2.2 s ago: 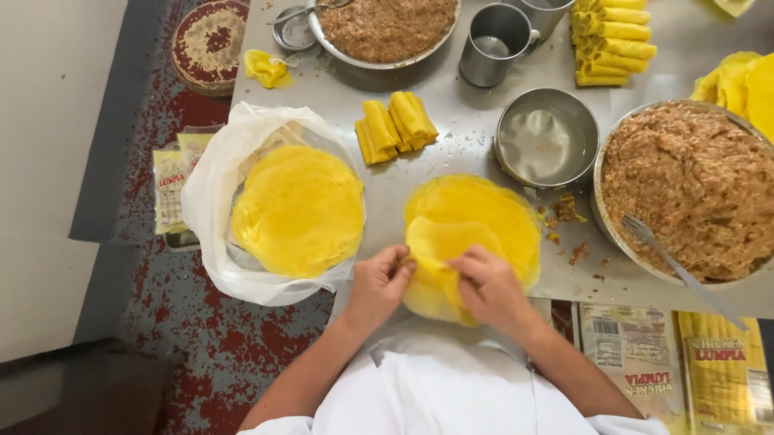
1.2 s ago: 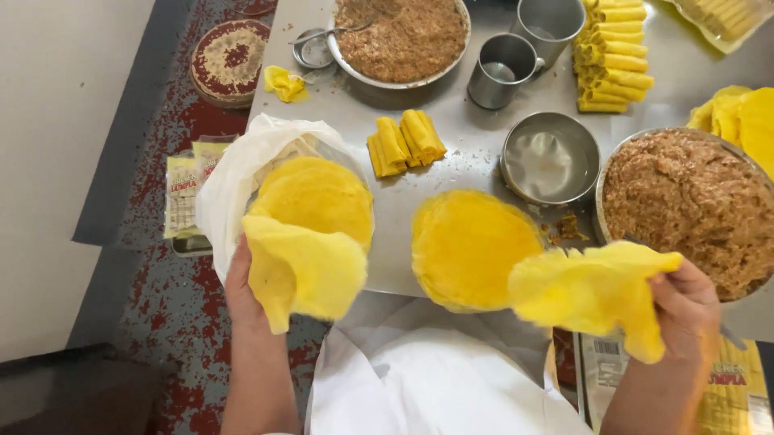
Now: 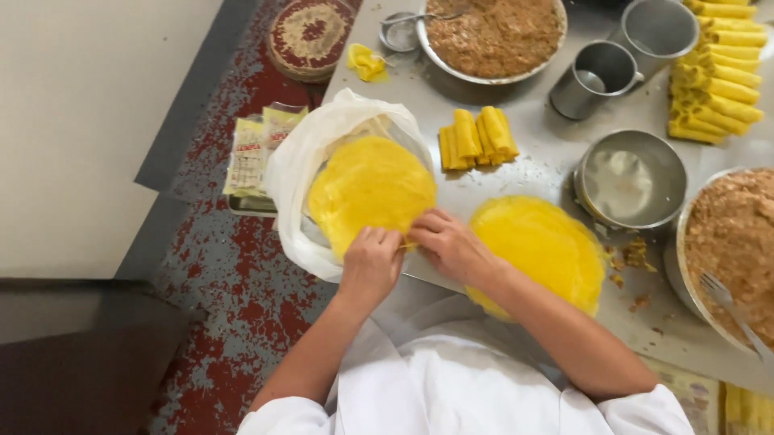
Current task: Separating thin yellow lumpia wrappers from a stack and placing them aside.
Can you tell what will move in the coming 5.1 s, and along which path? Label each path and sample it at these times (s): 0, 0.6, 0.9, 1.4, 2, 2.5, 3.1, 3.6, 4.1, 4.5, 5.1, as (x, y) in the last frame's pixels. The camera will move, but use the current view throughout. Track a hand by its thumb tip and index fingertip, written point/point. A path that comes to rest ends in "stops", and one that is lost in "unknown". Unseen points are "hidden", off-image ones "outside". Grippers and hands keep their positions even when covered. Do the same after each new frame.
thin yellow lumpia wrapper: (373, 193) (435, 231) (442, 231) (441, 244) (656, 263) (552, 273) (539, 268) (536, 257) stops
thin yellow lumpia wrapper: hidden hidden hidden hidden (425, 242) (424, 231) (427, 224) (427, 224) (421, 223) (413, 248) (428, 271)
left hand: (402, 250)/(399, 245) (388, 252)/(398, 269) (427, 281)/(414, 288) (413, 269)/(409, 266) (381, 221)/(377, 221) (357, 191)/(356, 209) (522, 228)/(525, 221) (421, 313)/(423, 308) (409, 270)/(405, 268) (407, 265)/(397, 249) (415, 262)/(399, 269)
right hand: (417, 244)/(407, 238) (435, 276)/(430, 268) (420, 264)/(419, 256) (434, 261)/(433, 244) (712, 277)/(735, 238) (607, 269)/(610, 239) (596, 243)/(584, 230) (535, 276)/(514, 274) (400, 272)/(400, 256) (430, 271)/(420, 264) (452, 242)/(451, 243)

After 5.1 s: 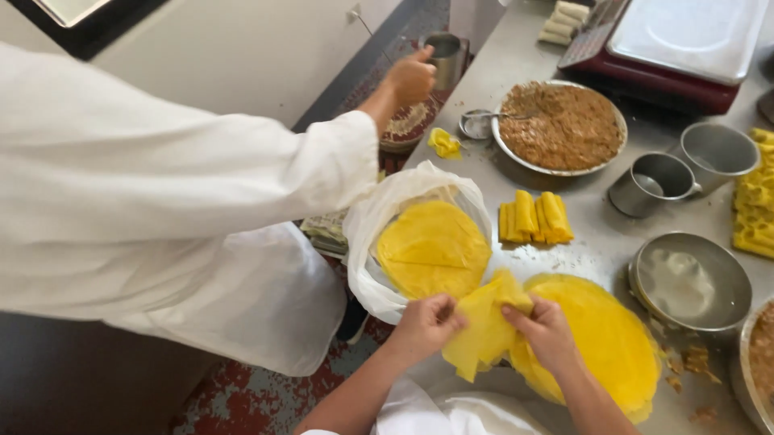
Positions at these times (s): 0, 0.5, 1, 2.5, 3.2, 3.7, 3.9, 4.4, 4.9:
thin yellow lumpia wrapper: (486, 321) (493, 329) (508, 345) (468, 274) (602, 340) (588, 332) stops
thin yellow lumpia wrapper: hidden hidden hidden (568, 310) (629, 383) hidden hidden hidden hidden
thin yellow lumpia wrapper: hidden hidden hidden hidden (434, 252) (434, 252) (428, 252) (444, 245) (497, 225)
left hand: (469, 317)/(452, 322) (485, 312)/(464, 323) (485, 314)/(485, 311) (435, 253)/(430, 267) (603, 384)/(605, 369) (380, 263)/(376, 258) (389, 262)/(380, 251) (421, 249)/(408, 231) (456, 291)/(450, 255)
right hand: (504, 309)/(503, 311) (498, 325)/(493, 318) (513, 335)/(511, 337) (626, 323)/(615, 327) (655, 367)/(677, 333) (461, 281)/(451, 274) (440, 261)/(432, 240) (433, 265)/(434, 250) (520, 238)/(521, 232)

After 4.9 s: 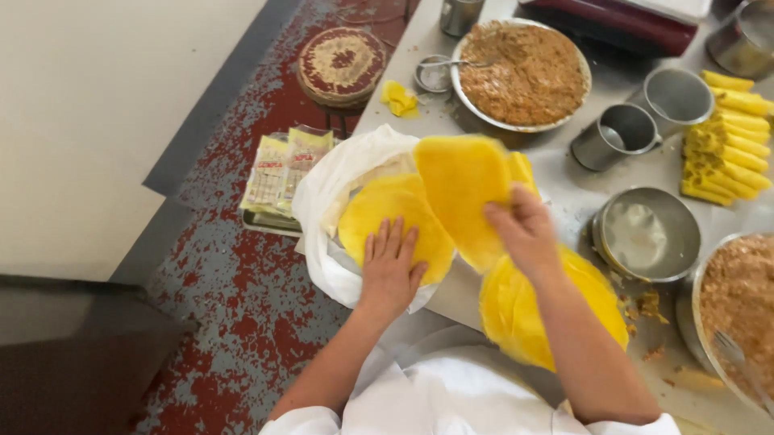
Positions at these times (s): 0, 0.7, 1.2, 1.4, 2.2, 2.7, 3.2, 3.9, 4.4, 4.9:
thin yellow lumpia wrapper: (466, 196) (461, 305) (470, 320) (475, 321) (470, 304) (581, 337) (509, 298) (513, 300) (511, 294) (504, 292)
left hand: (424, 265)/(415, 228) (431, 287)/(436, 282) (443, 295)/(440, 295) (446, 298)/(447, 303) (429, 276)/(423, 283) (454, 263)/(450, 236) (474, 295)/(473, 284) (464, 263)/(460, 267) (477, 298)/(472, 291) (453, 288)/(467, 272)
right hand: (491, 208)/(491, 201) (426, 300)/(434, 266) (439, 305)/(451, 289) (441, 306)/(455, 297) (499, 303)/(511, 302) (598, 343)/(614, 347) (497, 295)/(499, 287) (491, 303)/(496, 293) (493, 297)/(492, 290) (538, 281)/(530, 264)

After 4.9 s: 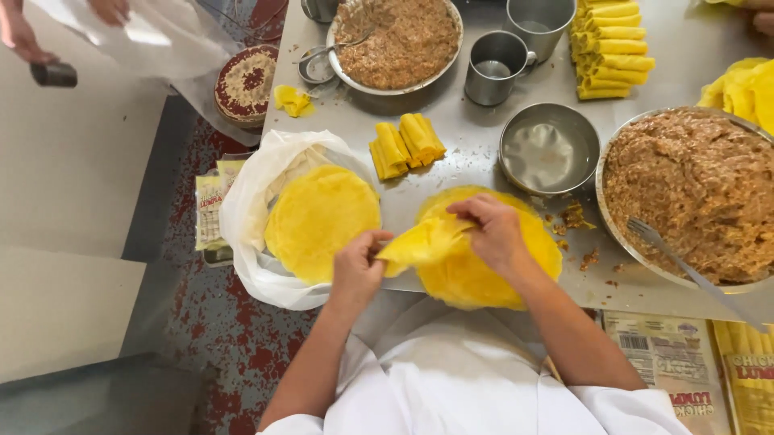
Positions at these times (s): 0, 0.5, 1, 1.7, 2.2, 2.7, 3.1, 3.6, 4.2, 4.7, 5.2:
thin yellow lumpia wrapper: (429, 244) (424, 244) (430, 242) (455, 224) (433, 261) (448, 263) (472, 256) (485, 255) (565, 250) (499, 228) (499, 228)
thin yellow lumpia wrapper: hidden hidden hidden hidden hidden hidden hidden hidden (288, 273) (420, 245) (423, 266)
left hand: (386, 257)/(392, 238) (389, 234)/(397, 223) (378, 239)/(389, 228) (442, 269)/(445, 266) (420, 227)/(430, 233) (434, 243)/(440, 251) (418, 222)/(424, 231) (375, 268)/(383, 277) (272, 231)/(278, 236) (423, 253)/(432, 241) (398, 238)/(403, 234)
right hand: (464, 224)/(448, 211) (462, 219)/(457, 214) (498, 222)/(487, 210) (473, 230)/(481, 192) (456, 262)/(455, 252) (472, 236)/(471, 248) (485, 228)/(483, 237) (517, 207)/(516, 223) (570, 236)/(553, 212) (421, 265)/(423, 244) (453, 249)/(443, 242)

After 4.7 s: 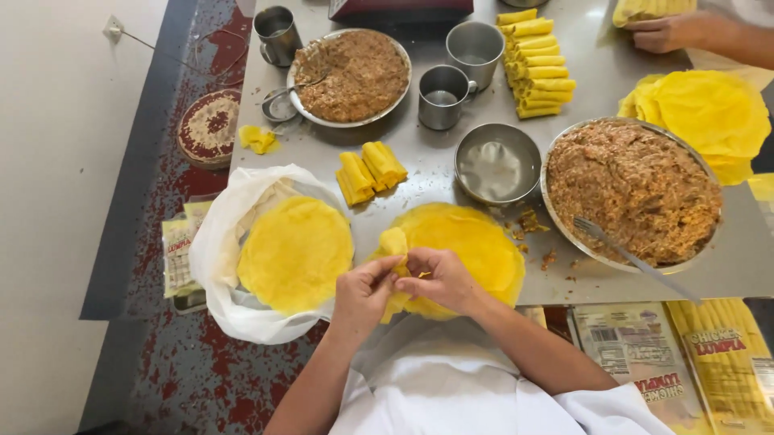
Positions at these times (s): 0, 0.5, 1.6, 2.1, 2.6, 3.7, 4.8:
thin yellow lumpia wrapper: (393, 266) (398, 286) (380, 289) (443, 281) (432, 263) (429, 266) (439, 258)
thin yellow lumpia wrapper: hidden hidden (456, 252) (481, 284) stops
left hand: (396, 273)/(403, 260) (371, 261)/(376, 257) (323, 239)/(352, 247) (433, 250)/(430, 259) (432, 257)/(416, 244) (418, 259)/(410, 271) (427, 253)/(428, 267)
right hand: (396, 285)/(396, 265) (424, 267)/(414, 260) (491, 238)/(483, 229) (464, 256)/(459, 218) (441, 247)/(433, 242) (445, 265)/(452, 262) (444, 270)/(446, 254)

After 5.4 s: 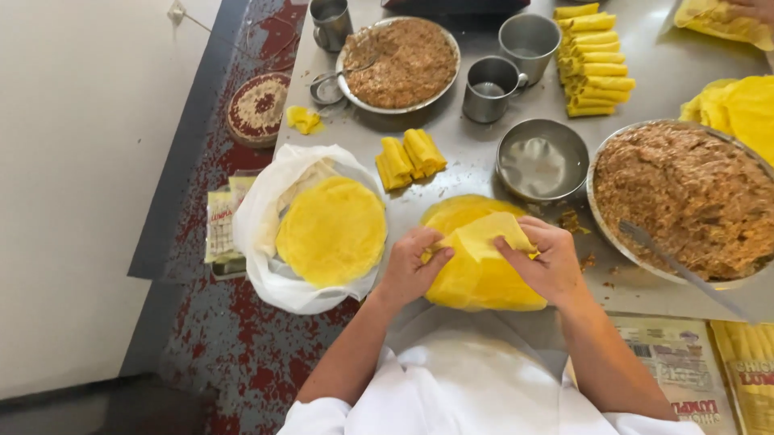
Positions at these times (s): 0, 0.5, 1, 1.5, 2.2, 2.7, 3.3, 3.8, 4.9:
thin yellow lumpia wrapper: (484, 239) (377, 247) (432, 183) (489, 241) stops
torn yellow lumpia wrapper: hidden (597, 276) (471, 272) (465, 291) hidden hidden hidden hidden hidden
thin yellow lumpia wrapper: (331, 231) (331, 231) (331, 231) (331, 231) (321, 228) (331, 228) (345, 230) (367, 252) (415, 239)
left hand: (454, 248)/(444, 247) (342, 225)/(343, 245) (451, 231)/(457, 224) (444, 311)/(448, 302) (307, 272)/(303, 269) (323, 260)/(319, 259) (334, 267)/(324, 260) (348, 257)/(348, 255) (378, 279)/(379, 276)
right hand: (495, 242)/(499, 247) (624, 251)/(626, 255) (492, 297)/(481, 266) (383, 242)/(375, 242) (343, 250)/(336, 244) (328, 269)/(322, 256) (370, 245)/(357, 231) (398, 255)/(388, 237) (392, 297)/(391, 275)

